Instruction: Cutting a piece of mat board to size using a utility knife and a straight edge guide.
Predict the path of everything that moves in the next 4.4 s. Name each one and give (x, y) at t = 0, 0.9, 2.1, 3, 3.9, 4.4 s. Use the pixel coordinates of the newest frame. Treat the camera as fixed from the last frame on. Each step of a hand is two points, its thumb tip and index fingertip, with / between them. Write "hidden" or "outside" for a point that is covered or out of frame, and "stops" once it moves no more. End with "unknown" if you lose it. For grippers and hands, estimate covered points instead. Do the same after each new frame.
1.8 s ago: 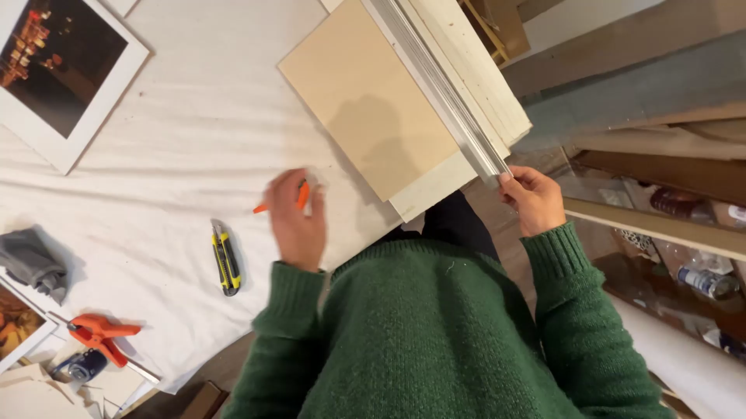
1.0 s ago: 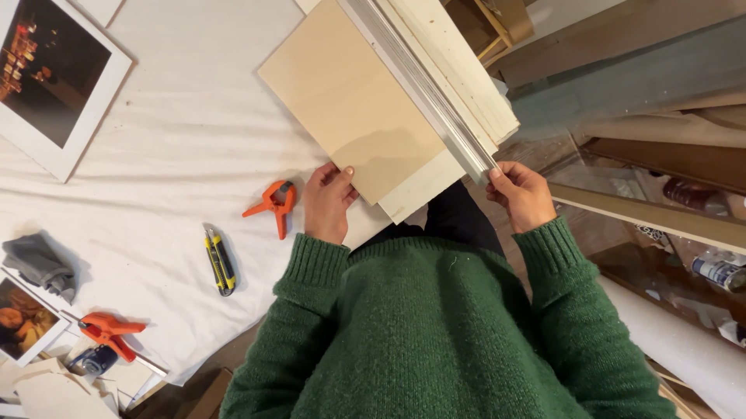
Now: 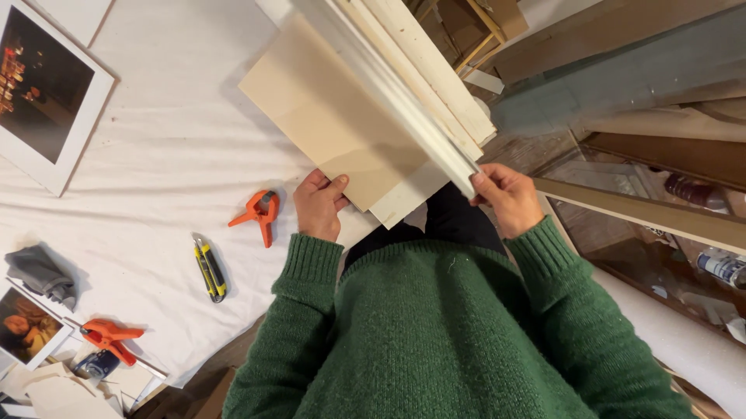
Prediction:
metal straight edge: (379, 84) (268, 137) (268, 153) (263, 142) stops
beige and white mat board: (350, 114) (370, 97) (375, 90) (383, 69) (400, 47) (389, 35)
left hand: (342, 176)/(341, 167) (381, 205)/(390, 199) (271, 148)/(229, 125) (320, 135)/(291, 122) (404, 122)/(386, 54) (402, 121)/(381, 52)
right hand: (477, 176)/(470, 177) (403, 219)/(403, 208) (501, 133)/(498, 138) (481, 150)/(480, 141) (482, 45)/(475, 54) (445, 26)/(437, 42)

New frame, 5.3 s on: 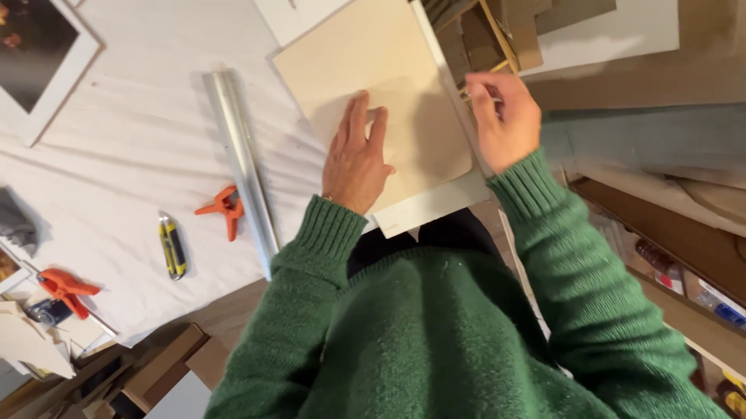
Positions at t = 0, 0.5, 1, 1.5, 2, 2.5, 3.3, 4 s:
beige and white mat board: (382, 114) (390, 152) (390, 152) (400, 143) (393, 141) stops
yellow and black utility knife: (171, 247) (185, 247) (319, 189) (555, 235) (486, 163) (477, 158) (497, 213) (502, 227)
left hand: (389, 172)/(378, 111) (199, 256)/(171, 247) (334, 193)/(318, 169) (464, 118)/(466, 96) (471, 103)/(445, 94) (471, 102)/(443, 95) (467, 96)/(442, 94) (466, 93)/(442, 94)
right hand: (478, 85)/(474, 77) (495, 175)/(488, 168) (375, 219)/(374, 188) (557, 225)/(554, 211) (480, 181)/(487, 146) (482, 175)/(479, 143) (507, 231)/(500, 207) (524, 251)/(506, 213)

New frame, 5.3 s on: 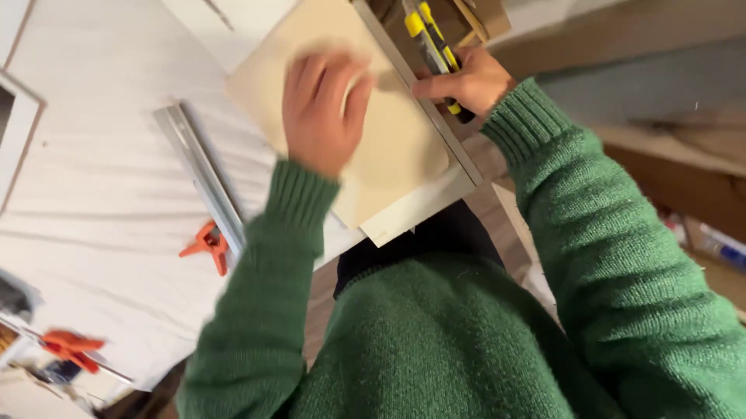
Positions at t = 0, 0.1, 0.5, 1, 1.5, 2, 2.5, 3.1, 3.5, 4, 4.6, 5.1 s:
beige and white mat board: (359, 116) (354, 124) (375, 137) (437, 129) (413, 144) (413, 128) (396, 147) (392, 147) (377, 160) (372, 159) (374, 164) (371, 167)
yellow and black utility knife: (436, 52) (426, 59) (451, 67) (536, 142) (469, 204) (522, 210) (512, 204) (407, 243) (431, 249) (469, 231) (402, 249) (407, 232)
left hand: (368, 78)/(360, 67) (339, 160)/(333, 173) (400, 257)/(410, 243) (351, 249)/(353, 234) (370, 249)/(368, 235) (367, 226)/(363, 218) (337, 223)/(341, 220) (341, 226)/(338, 215) (326, 231)/(322, 216) (321, 230)/(318, 217) stops
right hand: (419, 83)/(422, 79) (416, 99)/(428, 89) (436, 104)/(454, 91) (506, 171)/(513, 162) (458, 224)/(458, 219) (511, 235)/(509, 226) (524, 222)/(533, 214) (445, 244)/(404, 243) (456, 262)/(423, 238) (479, 245)/(476, 224) (435, 252)/(388, 244) (437, 237)/(397, 227)

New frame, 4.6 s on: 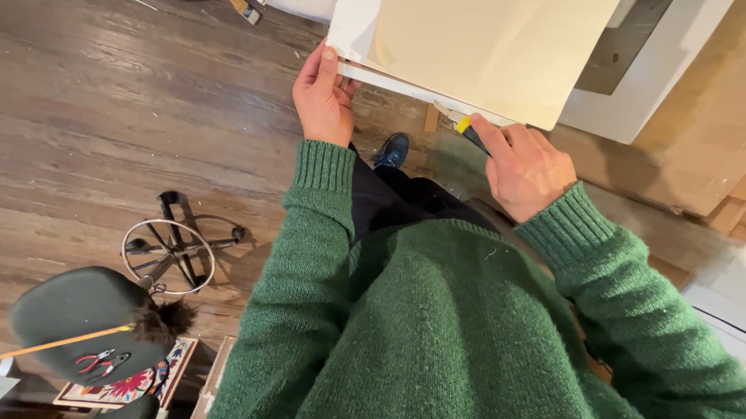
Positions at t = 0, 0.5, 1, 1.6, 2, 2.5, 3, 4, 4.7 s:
beige and white mat board: (469, 47) (466, 46) (468, 47) (471, 38) (474, 32) (472, 34) (475, 35) (474, 32) (452, 28)
yellow and black utility knife: (472, 133) (481, 124) (510, 132) (519, 134) (517, 130) (521, 133) (516, 127) (537, 132) (528, 119)
left hand: (327, 52)/(332, 37) (328, 53)/(332, 38) (324, 56)/(329, 41) (327, 57)/(331, 44) (328, 57)/(333, 49) (327, 57)/(334, 55) (328, 60)/(335, 57) (328, 65)/(335, 63) (308, 56)/(315, 56)
right hand: (497, 159)/(477, 114) (504, 149)/(486, 109) (532, 158)/(518, 118) (543, 164)/(529, 123) (544, 158)/(529, 118) (545, 159)/(532, 121) (545, 157)/(530, 118) (565, 158)/(551, 121) (555, 145)/(539, 109)

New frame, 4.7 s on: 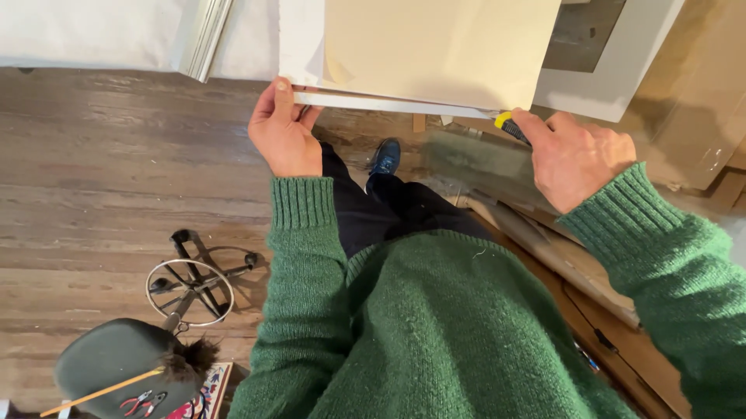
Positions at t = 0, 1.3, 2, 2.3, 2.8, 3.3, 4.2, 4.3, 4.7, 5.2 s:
metal straight edge: (205, 38) (205, 38) (205, 38) (205, 38) (205, 38) (205, 38) (205, 38) (205, 38) (205, 38) outside
beige and white mat board: (417, 47) (453, 19) (453, 19) (453, 19) (453, 19) (453, 19) (453, 19) outside outside outside
yellow and black utility knife: (512, 126) (587, 194) (538, 218) (520, 222) (481, 227) (556, 213) outside outside stops
thin white mat board strip: (394, 106) (390, 128) (337, 127) (27, 61) outside outside stops
left hand: (279, 84)/(287, 82) (276, 85)/(284, 82) (216, 136)/(228, 138) (98, 199)/(114, 199) outside outside outside outside outside outside
right hand: (542, 150)/(522, 114) (612, 209)/(597, 190) (553, 230)/(544, 211) (531, 228)/(524, 213) (483, 236)/(485, 220) (572, 222)/(554, 212) (380, 80)/(373, 89) (351, 75)/(347, 83) (323, 56)/(327, 56) (442, 65)/(448, 54)

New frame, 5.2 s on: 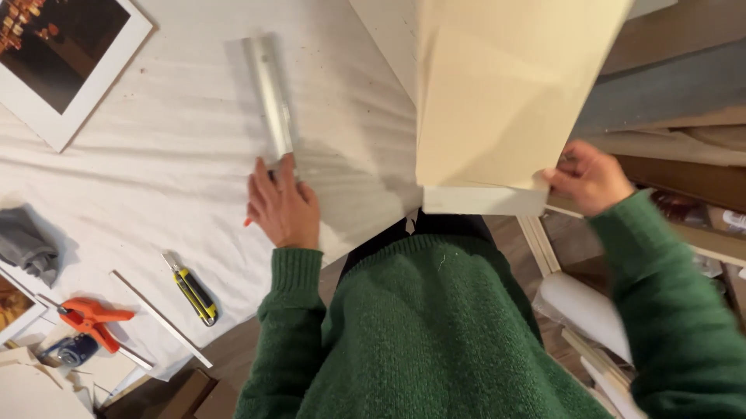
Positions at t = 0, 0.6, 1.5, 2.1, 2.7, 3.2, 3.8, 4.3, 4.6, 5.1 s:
orange spring clamp: (249, 219) (267, 196) stops
metal straight edge: (276, 128) (267, 147) (277, 125) stops
beige and white mat board: (504, 99) (438, 116) (443, 108) (431, 104) (423, 108) (432, 109) (438, 110) (433, 116) (430, 116) (416, 120)
left hand: (303, 186)/(289, 156) (322, 207)/(304, 187) (353, 194)/(331, 173) (351, 192)/(328, 170) (334, 188)/(317, 176) (368, 107)/(350, 64) (374, 105)/(363, 90) (375, 112)/(363, 93) (375, 111)/(363, 93) (303, 134)/(282, 119)
right hand: (547, 173)/(544, 156) (482, 50)/(471, 44) (528, 152)/(527, 143) (534, 138)/(529, 138) (533, 129)/(527, 131) (529, 135)/(532, 129) (523, 135)/(527, 133) (524, 133)/(528, 127) (524, 132)/(528, 125) (542, 98)/(546, 91)

